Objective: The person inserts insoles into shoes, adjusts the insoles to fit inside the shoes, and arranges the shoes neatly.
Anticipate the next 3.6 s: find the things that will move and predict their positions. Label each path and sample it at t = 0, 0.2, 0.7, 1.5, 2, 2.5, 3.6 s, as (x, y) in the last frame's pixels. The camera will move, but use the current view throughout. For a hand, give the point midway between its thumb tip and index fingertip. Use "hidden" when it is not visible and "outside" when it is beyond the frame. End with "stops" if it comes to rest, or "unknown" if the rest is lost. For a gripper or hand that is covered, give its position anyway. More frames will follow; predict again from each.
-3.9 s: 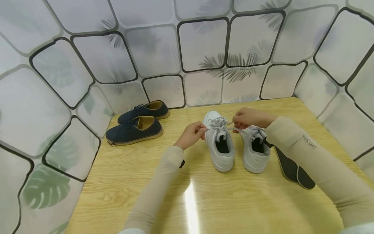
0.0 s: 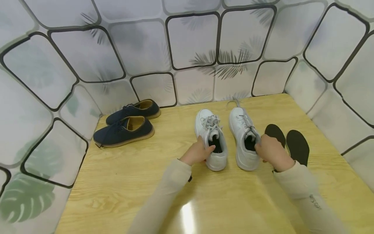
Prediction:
white sneaker: (212, 140) (214, 140) (219, 137) (224, 131) (215, 129) stops
white sneaker: hidden (246, 138) (246, 132) (247, 126) (242, 123) stops
navy blue shoe: (134, 111) (134, 111) (134, 111) (134, 111) (134, 111) (129, 112) (184, 125)
left hand: (207, 141) (206, 137) (212, 132) (216, 124) (193, 120) (153, 105) (196, 138)

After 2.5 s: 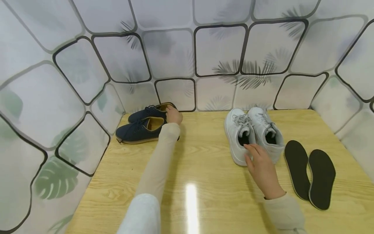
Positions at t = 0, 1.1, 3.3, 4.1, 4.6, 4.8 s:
navy blue shoe: (151, 112) (203, 130) (214, 134) (217, 145) (217, 145) (218, 138)
black insole: (321, 179) (321, 179) (337, 156) (232, 141) (245, 145) (249, 157)
left hand: (173, 108) (213, 145) (222, 150) (225, 138) (217, 123) (214, 136)
right hand: (244, 150) (245, 150) (336, 168) (238, 142) (242, 138) (242, 144)

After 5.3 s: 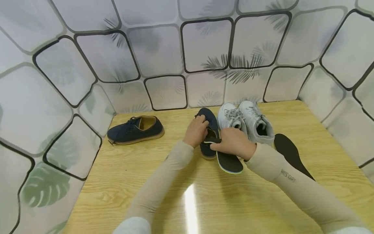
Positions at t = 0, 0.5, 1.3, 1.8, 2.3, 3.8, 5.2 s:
navy blue shoe: (136, 131) (136, 131) (136, 131) (136, 131) (136, 131) (136, 131) (166, 127)
black insole: (227, 156) (214, 149) (210, 144) (206, 145) (206, 135) (207, 136) (208, 138)
left hand: (206, 127) (205, 126) (205, 126) (205, 126) (205, 126) (207, 128) (179, 136)
right hand: (218, 146) (211, 139) (207, 147) (204, 142) (205, 145) (203, 149) (202, 149)

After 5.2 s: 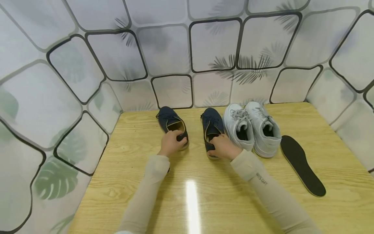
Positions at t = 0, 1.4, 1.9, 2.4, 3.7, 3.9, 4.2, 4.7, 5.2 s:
navy blue shoe: (213, 130) (203, 128) stops
navy blue shoe: (172, 125) (192, 131) (191, 132) (192, 130) (192, 132) (192, 131) (191, 130) stops
black insole: (302, 165) (302, 165) (286, 149) (285, 124) (214, 156) (209, 160) (205, 159) (197, 148) (192, 144)
left hand: (185, 135) (198, 148) (199, 148) (198, 142) (190, 128) (190, 126) stops

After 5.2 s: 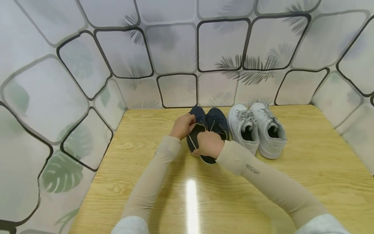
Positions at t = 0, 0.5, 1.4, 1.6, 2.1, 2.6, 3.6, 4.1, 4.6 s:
black insole: (200, 142) (194, 146) (196, 133) stops
left hand: (194, 124) (194, 124) (196, 124) (195, 123) (196, 124) (187, 117) (198, 105) (194, 102) (198, 108)
right hand: (196, 149) (191, 140) (194, 139) (197, 142) (193, 139) (211, 120) (208, 119) (209, 103) (212, 85)

